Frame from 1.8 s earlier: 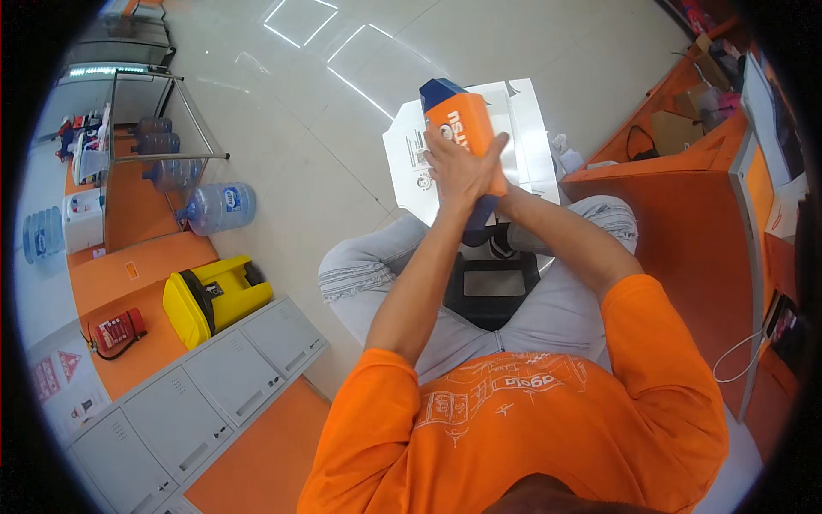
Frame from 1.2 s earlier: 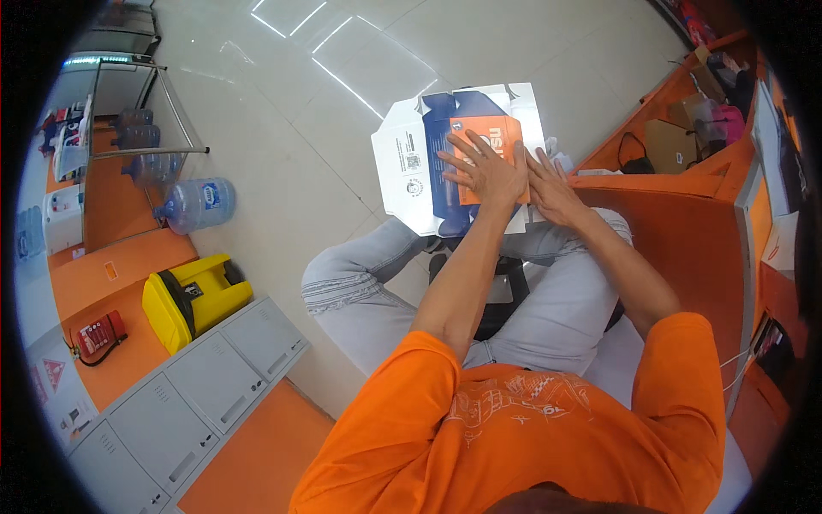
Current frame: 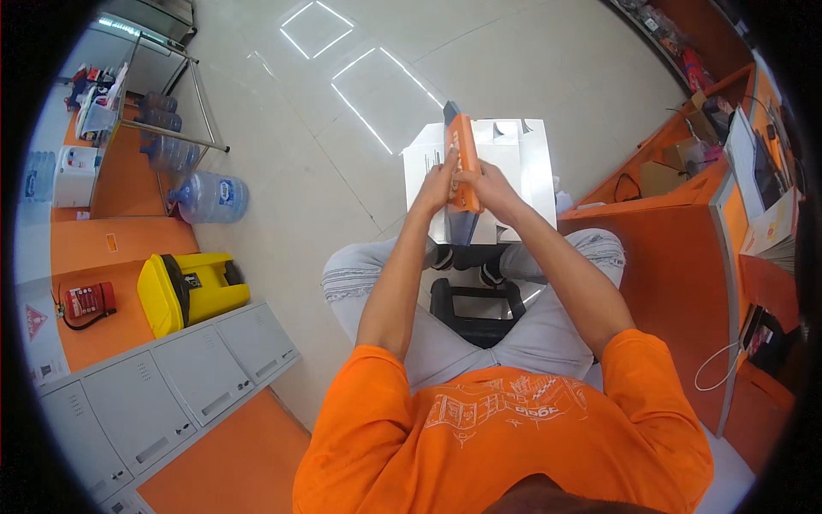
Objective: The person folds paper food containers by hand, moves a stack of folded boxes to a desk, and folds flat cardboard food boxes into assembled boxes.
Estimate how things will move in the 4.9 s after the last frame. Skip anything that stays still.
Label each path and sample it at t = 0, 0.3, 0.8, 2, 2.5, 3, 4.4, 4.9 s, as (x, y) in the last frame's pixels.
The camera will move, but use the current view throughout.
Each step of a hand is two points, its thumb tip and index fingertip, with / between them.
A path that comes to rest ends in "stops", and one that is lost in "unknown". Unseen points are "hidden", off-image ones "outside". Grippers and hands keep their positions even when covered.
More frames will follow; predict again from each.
blue and orange cardboard food box with white inside: (462, 173) (442, 173) (454, 180) (464, 180) (463, 178) (486, 158) (528, 99) (529, 104)
left hand: (455, 151)/(453, 167) (432, 144)/(440, 160) (468, 162)/(427, 169) (408, 178)/(404, 174) (414, 175)/(410, 173) (408, 161)/(364, 132) (509, 89)/(502, 92) (529, 108)/(530, 103)
right hand: (458, 173)/(457, 172) (431, 175)/(427, 178) (461, 190)/(474, 174) (508, 200)/(522, 189) (519, 195)/(528, 189) (565, 162)/(558, 148) (614, 106)/(596, 104) (563, 114)/(559, 87)

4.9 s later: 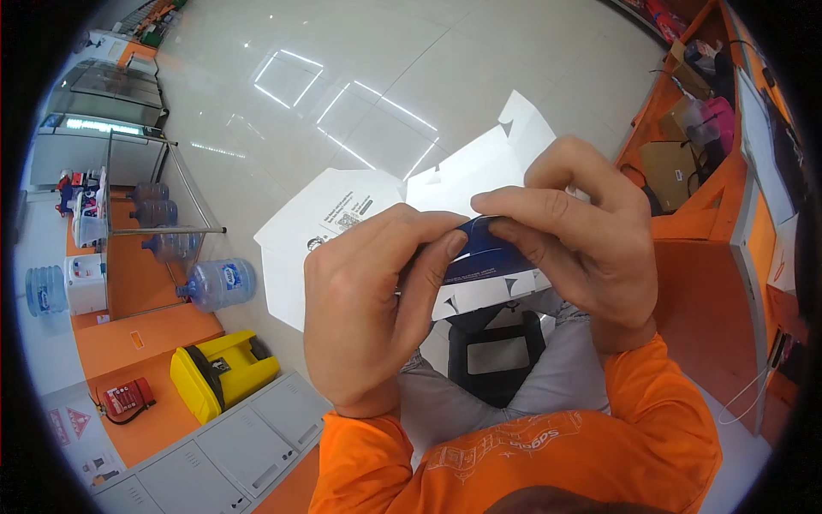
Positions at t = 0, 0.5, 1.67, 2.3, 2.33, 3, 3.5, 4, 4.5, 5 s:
blue and orange cardboard food box with white inside: (443, 238) (458, 258) (429, 255) (432, 287) (432, 287) (410, 311) (438, 344) (427, 321) (409, 277) (429, 321)
left hand: (447, 238)/(448, 229) (421, 250)/(426, 232) (373, 272)/(370, 253) (344, 306)/(341, 287) (333, 313)/(330, 296) (385, 326)/(365, 331) (410, 347)/(398, 353) (398, 368)/(405, 287) (459, 345)/(347, 314) (464, 375)/(403, 328)
right hand: (499, 230)/(481, 199) (480, 236)/(449, 214) (498, 235)/(489, 210) (478, 275)/(474, 257) (478, 273)/(473, 255) (469, 322)/(461, 305) (456, 356)/(447, 323) (469, 327)/(464, 283) (470, 277)/(456, 247) (450, 294)/(464, 287)

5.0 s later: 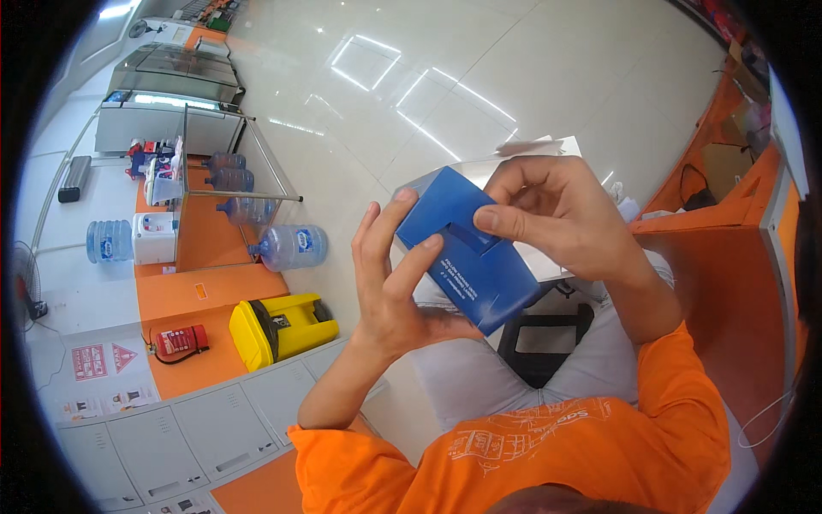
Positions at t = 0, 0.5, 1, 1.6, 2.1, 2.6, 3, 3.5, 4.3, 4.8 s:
blue and orange cardboard food box with white inside: (465, 242) (394, 218) (391, 232) (469, 312) (479, 316) (477, 331) (470, 332) (459, 340) stops
left hand: (496, 311)/(440, 235) (401, 298)/(316, 223) (314, 274)/(337, 232) (391, 295)/(412, 307) (455, 306)/(445, 298) (442, 321)/(423, 311) (448, 324)/(427, 318) (439, 345)/(415, 319) (439, 356)/(426, 331) (433, 356)/(416, 344)
right hand: (481, 217)/(495, 217) (509, 199)/(509, 195) (484, 266)/(475, 258) (489, 288)/(496, 277) (480, 317)/(484, 306) (475, 324)/(453, 296) (466, 333)/(456, 303) (463, 337)/(456, 311) (452, 344)/(452, 319) (460, 342)/(459, 328)

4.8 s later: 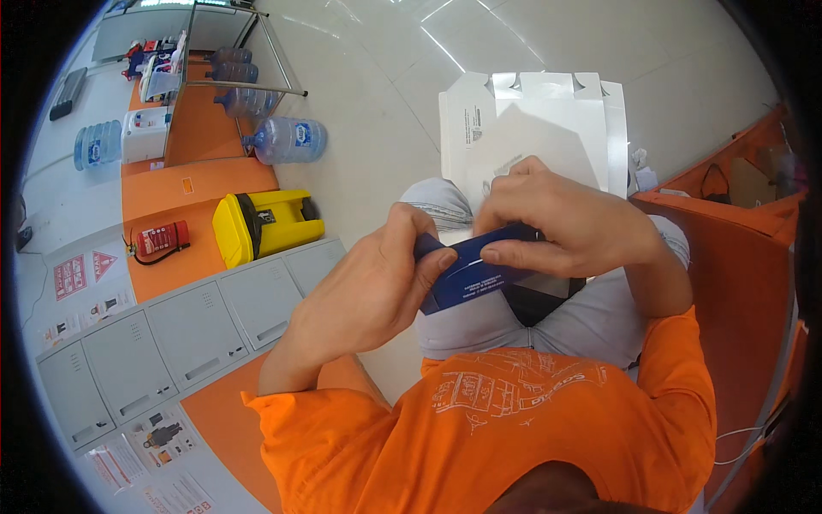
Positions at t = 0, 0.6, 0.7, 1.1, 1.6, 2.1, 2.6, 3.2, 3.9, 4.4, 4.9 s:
blue and orange cardboard food box with white inside: (478, 251) (469, 245) (468, 242) (471, 245) (470, 238) (399, 196) (401, 240) (413, 251) (423, 250) (430, 255) (432, 267)
left hand: (446, 263)/(427, 245) (429, 242)/(424, 231) (430, 236)/(426, 234) (452, 242)/(450, 237) (434, 241)/(429, 242) (350, 237)/(349, 241) (383, 286)/(373, 286) (404, 269)/(391, 285) (419, 265)/(403, 279) (423, 265)/(418, 274) (422, 275)/(414, 276)
right hand: (487, 250)/(486, 233) (488, 244)/(489, 236) (490, 250)/(493, 241) (483, 255)/(488, 248) (488, 243)/(496, 238) (500, 189)/(508, 167) (454, 231)/(441, 199) (452, 230)/(450, 208) (451, 234)/(457, 213) (458, 245)/(461, 226) (454, 263)/(459, 245)

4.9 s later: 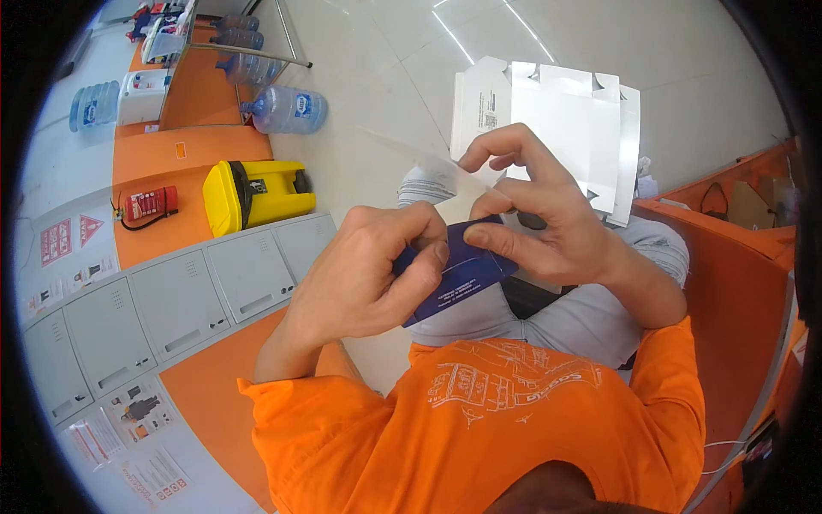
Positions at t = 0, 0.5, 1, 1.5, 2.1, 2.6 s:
blue and orange cardboard food box with white inside: (452, 244) (454, 232) (450, 213) (448, 204) (466, 209) (469, 199)
left hand: (440, 253)/(429, 252) (442, 242)/(432, 239) (429, 217)/(417, 221) (424, 209)/(423, 203) (440, 206)/(443, 210) (451, 253)/(442, 166)
right hand: (477, 243)/(484, 224) (476, 219)/(465, 200) (487, 253)/(461, 181) (478, 235)/(483, 193) (480, 223)/(484, 204) (497, 187)/(493, 181)

